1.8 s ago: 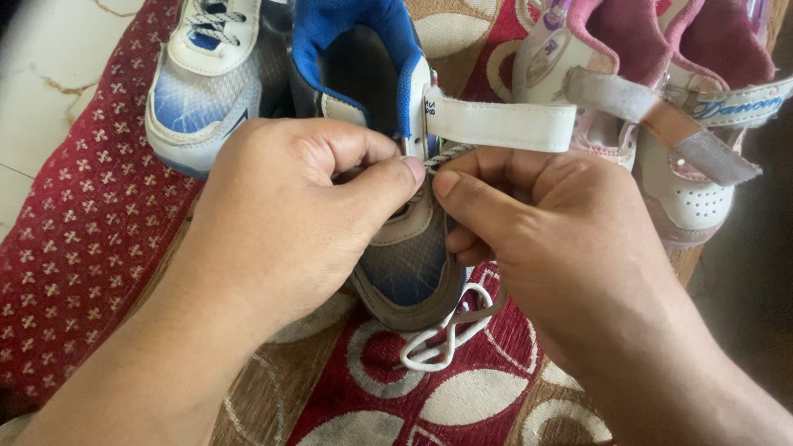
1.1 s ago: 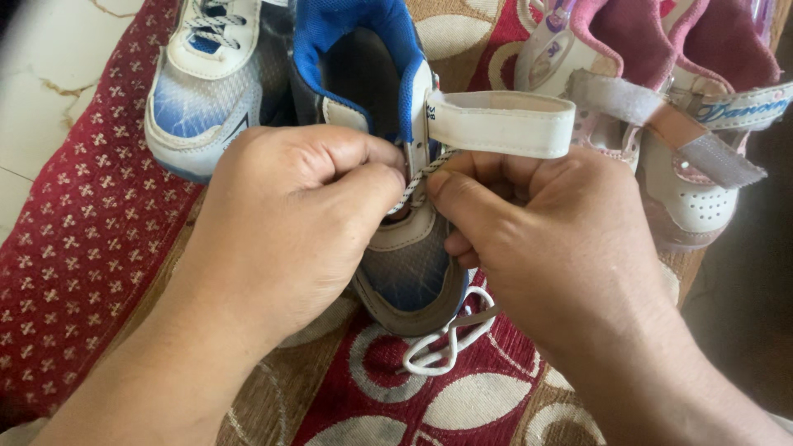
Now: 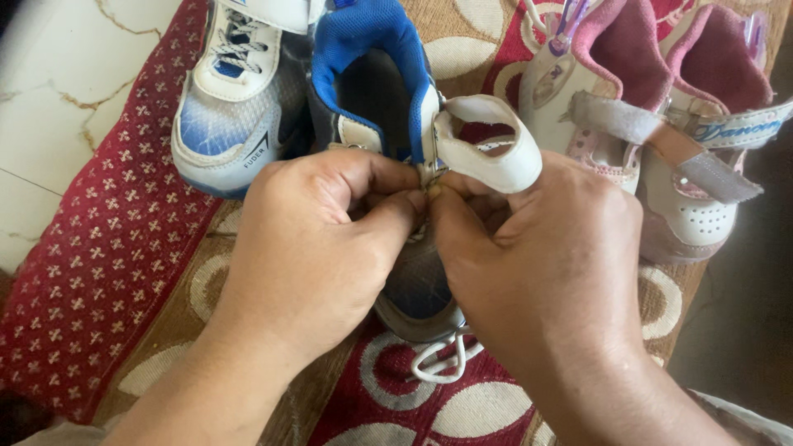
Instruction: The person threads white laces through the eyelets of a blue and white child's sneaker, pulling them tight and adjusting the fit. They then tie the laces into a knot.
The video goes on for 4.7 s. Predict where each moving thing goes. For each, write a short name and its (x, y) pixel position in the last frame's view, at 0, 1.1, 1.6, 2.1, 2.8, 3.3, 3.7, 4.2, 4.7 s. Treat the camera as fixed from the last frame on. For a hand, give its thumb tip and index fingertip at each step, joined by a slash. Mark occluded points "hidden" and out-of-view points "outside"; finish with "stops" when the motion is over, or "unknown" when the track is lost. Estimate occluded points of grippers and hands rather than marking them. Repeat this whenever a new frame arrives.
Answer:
white shoelace: (446, 357) (457, 348) (457, 349) (449, 361) (460, 347) (456, 347) (455, 347) (451, 354) (457, 345)
left hand: (410, 201)/(423, 194) (410, 185)/(422, 182) (413, 188)/(425, 181) (405, 199)/(423, 198) (415, 187)/(426, 186) (417, 183)/(431, 185) (418, 185)/(432, 187) (403, 200)/(427, 189) (430, 162)/(405, 209)
right hand: (442, 192)/(457, 188) (458, 190)/(460, 179) (453, 191)/(461, 184) (435, 195)/(476, 201) (451, 197)/(472, 209) (450, 195)/(468, 208) (448, 194)/(490, 210) (445, 209)/(491, 206) (456, 203)/(478, 220)

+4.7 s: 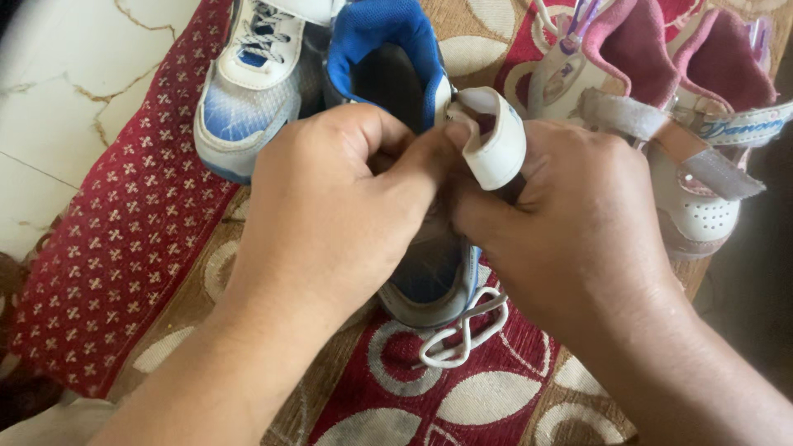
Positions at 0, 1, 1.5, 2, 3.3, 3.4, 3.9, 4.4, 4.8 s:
black and white striped shoelace: hidden (435, 214) (460, 212) (466, 214) (444, 177) (445, 176) (439, 179) (441, 182) (433, 184)
white shoelace: (466, 328) (474, 314) (477, 311) (479, 306) (469, 316) stops
left hand: (444, 150)/(417, 197) (449, 143)/(420, 166) (427, 224)/(444, 182) (438, 225)/(424, 199) (424, 182)/(415, 186) (425, 183)/(417, 187) (423, 185)/(418, 189) (422, 189)/(417, 190) (408, 173)/(426, 172)
right hand: (467, 192)/(488, 209) (501, 114)/(499, 119) (490, 156)/(498, 146) (500, 140)/(519, 129) (480, 190)/(483, 183) (476, 186)/(481, 180) (468, 188)/(475, 177) (464, 193)/(471, 183) (460, 188)/(467, 177)

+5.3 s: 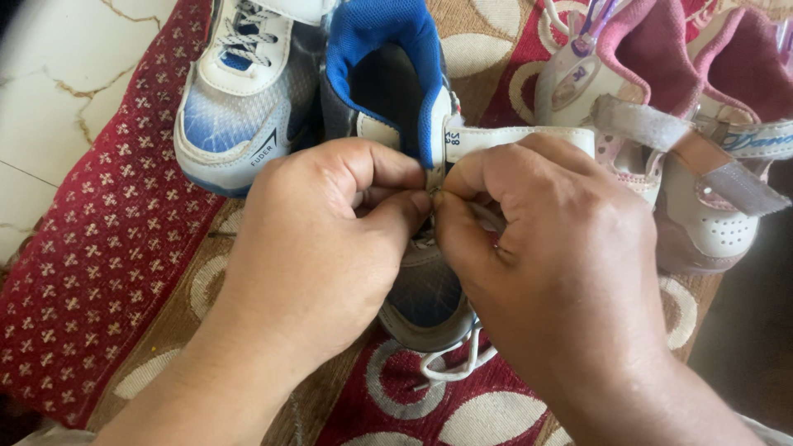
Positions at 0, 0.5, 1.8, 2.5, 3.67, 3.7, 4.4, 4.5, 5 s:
blue and white child's sneaker: (406, 180) (408, 182) (409, 171) (411, 172) (402, 206) (402, 209) (409, 202) stops
black and white striped shoelace: (435, 196) (434, 205) (427, 215) (427, 224) (427, 193) (426, 196) (438, 187) stops
white shoelace: (466, 354) (476, 348) (483, 334) (488, 340) (466, 351) stops
left hand: (419, 202)/(427, 186) (422, 196)/(435, 188) (426, 164)/(430, 187) (417, 175)/(408, 189) (419, 180)/(433, 182) (419, 182)/(433, 183) (429, 195)/(435, 179) stops
right hand: (448, 203)/(460, 194) (455, 202)/(455, 193) (449, 189)/(446, 175) (458, 189)/(438, 171) (446, 192)/(459, 193) (445, 193)/(457, 194) (453, 189)/(460, 185) (457, 190)/(464, 185) (465, 191)/(464, 180)

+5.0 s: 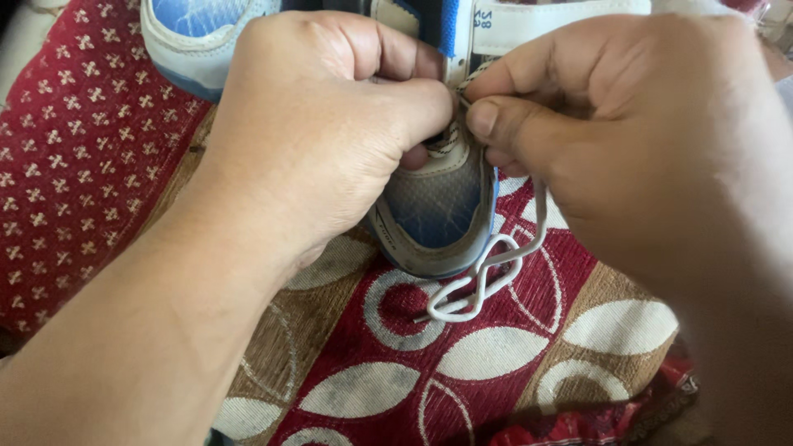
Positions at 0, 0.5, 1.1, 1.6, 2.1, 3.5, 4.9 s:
black and white striped shoelace: (460, 95) (462, 92) (457, 92) (446, 123) (442, 129) (469, 94) (452, 101)
white shoelace: (481, 276) (479, 277) (483, 281) (479, 283) (485, 286) (477, 281) (466, 290)
left hand: (447, 100)/(451, 91) (453, 102)/(449, 92) (449, 106)/(446, 90) (448, 70)/(448, 85) (439, 71)/(439, 92) (443, 88)/(432, 117) (429, 104)/(443, 113)
right hand: (489, 104)/(487, 94) (474, 113)/(484, 108) (466, 105)/(470, 105) (478, 103)/(478, 101) (466, 102)/(463, 85) (481, 117)/(484, 119) (476, 108)/(469, 134)

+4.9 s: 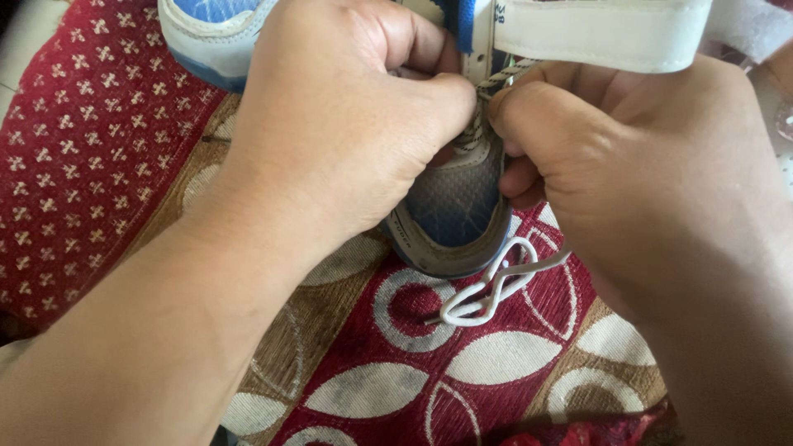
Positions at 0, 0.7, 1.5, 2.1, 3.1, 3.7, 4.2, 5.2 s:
blue and white child's sneaker: (446, 109) (452, 107) (457, 103) (463, 103) (460, 93) (451, 78) stops
black and white striped shoelace: (486, 89) (485, 87) (480, 92) (485, 85) (561, 34) (529, 36) (480, 85) (487, 90)
left hand: (463, 92)/(477, 101) (465, 92)/(470, 86) (461, 98)/(476, 82) (453, 86)/(472, 78) (475, 87)/(467, 102) (456, 69)/(449, 93) (438, 78)/(466, 103) (460, 83)/(471, 98)
right hand: (510, 97)/(500, 124) (495, 104)/(486, 121) (498, 99)/(506, 70) (490, 100)/(502, 75) (504, 93)/(511, 64) (483, 92)/(493, 82) (479, 102)/(496, 86) (496, 87)/(491, 106)

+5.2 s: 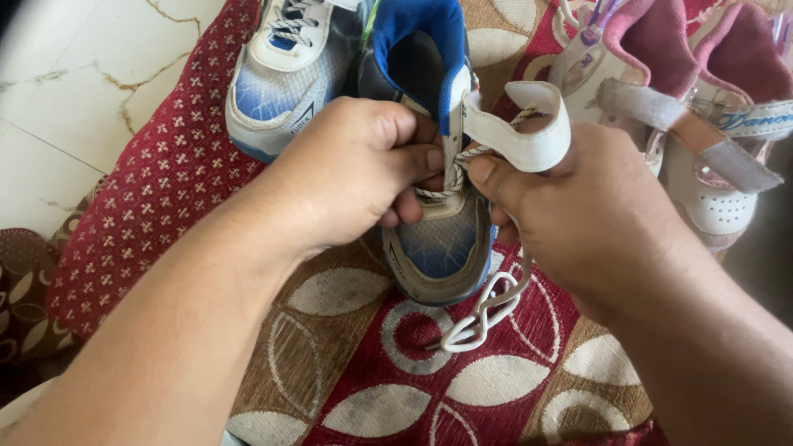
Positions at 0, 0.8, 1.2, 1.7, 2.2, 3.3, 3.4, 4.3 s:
black and white striped shoelace: (462, 159) (458, 163) (453, 168) (456, 161) (459, 154) (460, 161) (457, 156) (443, 147)
left hand: (440, 154)/(451, 164) (422, 145)/(431, 129) (407, 135)/(408, 131) (424, 169)/(425, 151) (429, 156)/(424, 154) (431, 154)/(419, 161) (430, 149)/(416, 159) (432, 135)/(422, 143)
right hand: (468, 158)/(467, 170) (450, 228)/(478, 209) (438, 228)/(473, 194) (442, 144)/(467, 164) (481, 132)/(480, 148) (485, 126)/(480, 147) (488, 127)/(482, 153) (481, 127)/(469, 153)

